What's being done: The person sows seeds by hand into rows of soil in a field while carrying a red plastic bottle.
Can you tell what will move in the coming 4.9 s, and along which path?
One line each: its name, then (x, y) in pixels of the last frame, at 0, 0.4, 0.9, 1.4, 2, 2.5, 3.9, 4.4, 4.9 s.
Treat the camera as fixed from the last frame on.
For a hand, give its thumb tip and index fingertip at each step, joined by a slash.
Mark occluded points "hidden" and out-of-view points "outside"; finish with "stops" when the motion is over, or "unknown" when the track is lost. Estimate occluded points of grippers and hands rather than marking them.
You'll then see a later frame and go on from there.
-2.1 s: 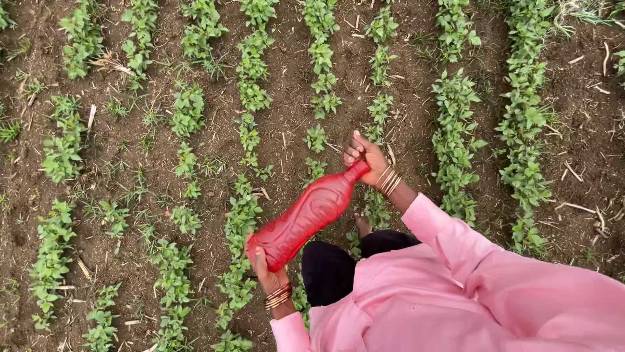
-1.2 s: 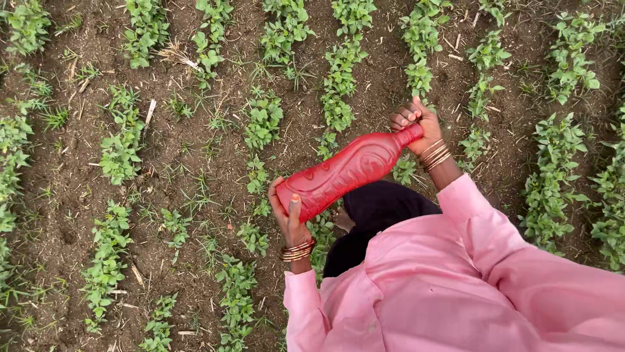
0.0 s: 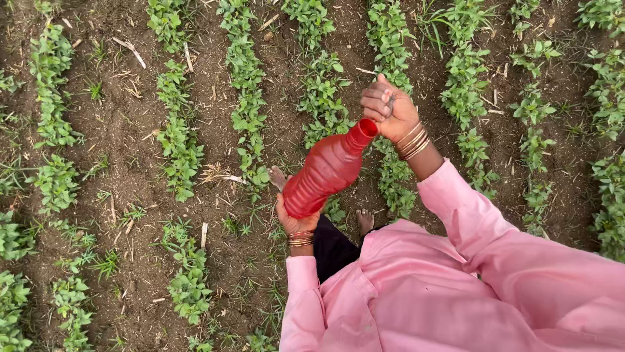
red plastic bottle: (324, 173) (255, 151) (154, 73) outside outside outside outside outside outside
left hand: (277, 195)/(291, 177) (208, 159)/(232, 146) (128, 85)/(161, 64) outside outside outside outside outside outside
right hand: (384, 75)/(390, 91) (395, 100)/(389, 108) (360, 50)/(361, 52) outside outside outside outside outside outside

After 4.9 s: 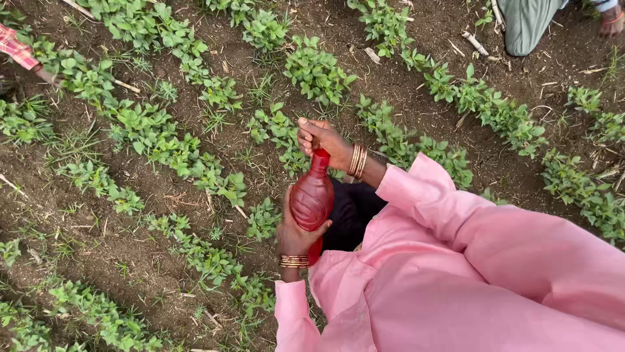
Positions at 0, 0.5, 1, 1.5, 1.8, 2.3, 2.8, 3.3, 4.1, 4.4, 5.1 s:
red plastic bottle: (311, 203) (246, 62) outside outside outside outside outside outside outside outside outside
left hand: (330, 223)/(285, 186) (266, 97)/(228, 47) outside outside outside outside outside outside outside outside outside
right hand: (303, 121)/(311, 138) outside outside outside outside outside outside outside outside outside outside

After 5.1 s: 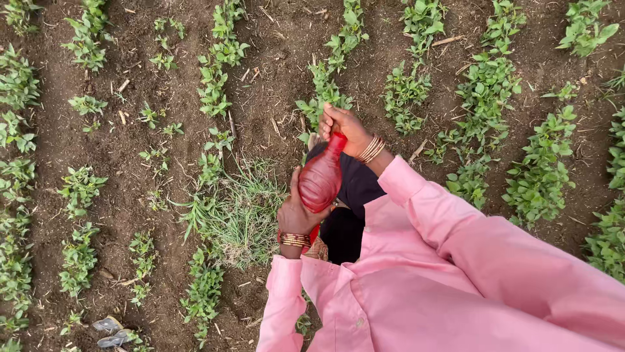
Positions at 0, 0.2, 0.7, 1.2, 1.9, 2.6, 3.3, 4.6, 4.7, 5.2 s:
red plastic bottle: (318, 186) (293, 154) (233, 70) (197, 29) (162, 2) outside outside outside outside outside
left hand: (331, 207)/(295, 166) (305, 179)/(270, 136) (242, 101)/(213, 46) (190, 47)/outside (164, 29)/outside outside outside outside outside outside
right hand: (328, 104)/(332, 121) (298, 73)/(306, 89) (256, 0)/(264, 16) outside/(254, 1) outside outside outside outside outside outside

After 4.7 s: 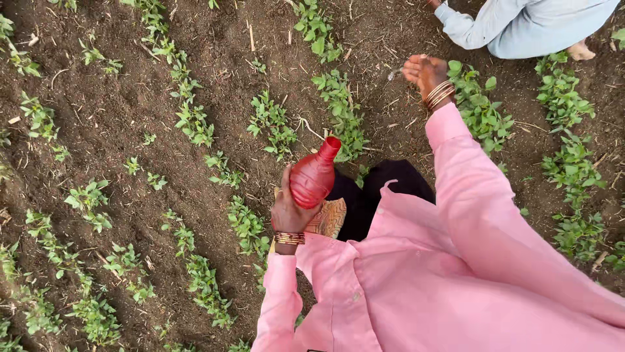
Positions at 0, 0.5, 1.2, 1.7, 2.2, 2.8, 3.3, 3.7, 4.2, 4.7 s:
red plastic bottle: (311, 181) (319, 93) (308, 20) (281, 1) outside outside outside outside outside outside
left hand: (323, 202)/(285, 166) (333, 122)/(296, 74) (315, 51)/outside (279, 26)/outside (267, 8)/outside outside outside outside outside outside
right hand: (421, 52)/(413, 58) outside/(341, 12) outside outside outside outside outside outside outside outside

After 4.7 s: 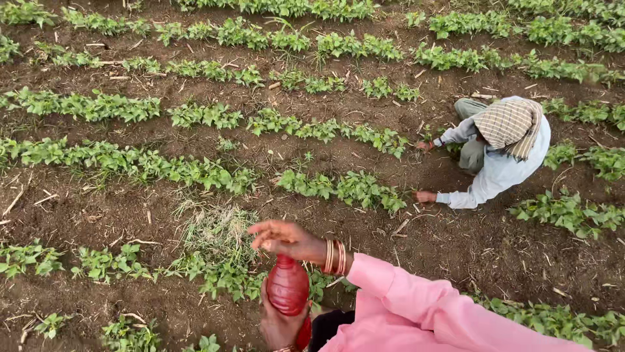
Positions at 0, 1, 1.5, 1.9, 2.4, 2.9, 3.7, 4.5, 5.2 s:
red plastic bottle: (288, 287) (282, 284) (281, 297) (275, 310) (218, 289) (185, 304) (124, 332) outside outside
left hand: (307, 298)/(261, 274) (306, 297)/(255, 275) (312, 312)/(252, 284) (302, 327)/(247, 299) (246, 286)/(201, 266) unknown
right hand: (262, 244)/(247, 230) (349, 349)/outside (228, 272)/(220, 274) (207, 276)/(209, 290) (144, 251)/(148, 267) (101, 241)/(109, 252) (48, 281)/(52, 292) outside outside

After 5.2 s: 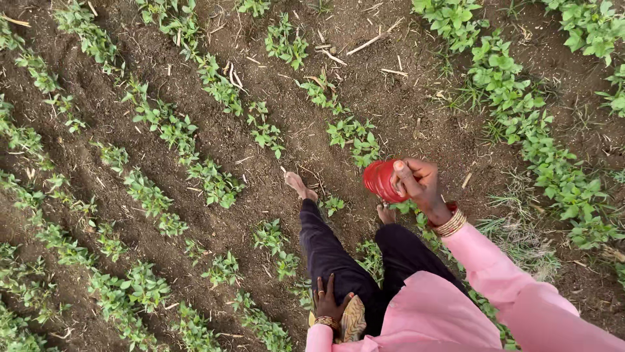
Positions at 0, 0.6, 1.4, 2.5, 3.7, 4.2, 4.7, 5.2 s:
red plastic bottle: (385, 181) (308, 112) (294, 76) (319, 163) (356, 136) (361, 163) (345, 170) (351, 167)
left hand: (354, 287)/(329, 264) (307, 194)/(305, 177) (285, 141)/(282, 128) (367, 178)/(362, 179) (362, 147)/(345, 110) (352, 174)/(366, 147) (336, 169)/(348, 147) (344, 157)/(352, 139)
right hand: (398, 162)/(397, 181) (321, 104)/(323, 121) (296, 31)/(302, 49) (314, 174)/(319, 183) (367, 115)/(367, 126) (379, 116)/(375, 124) (348, 118)/(344, 128) (359, 101)/(360, 112)

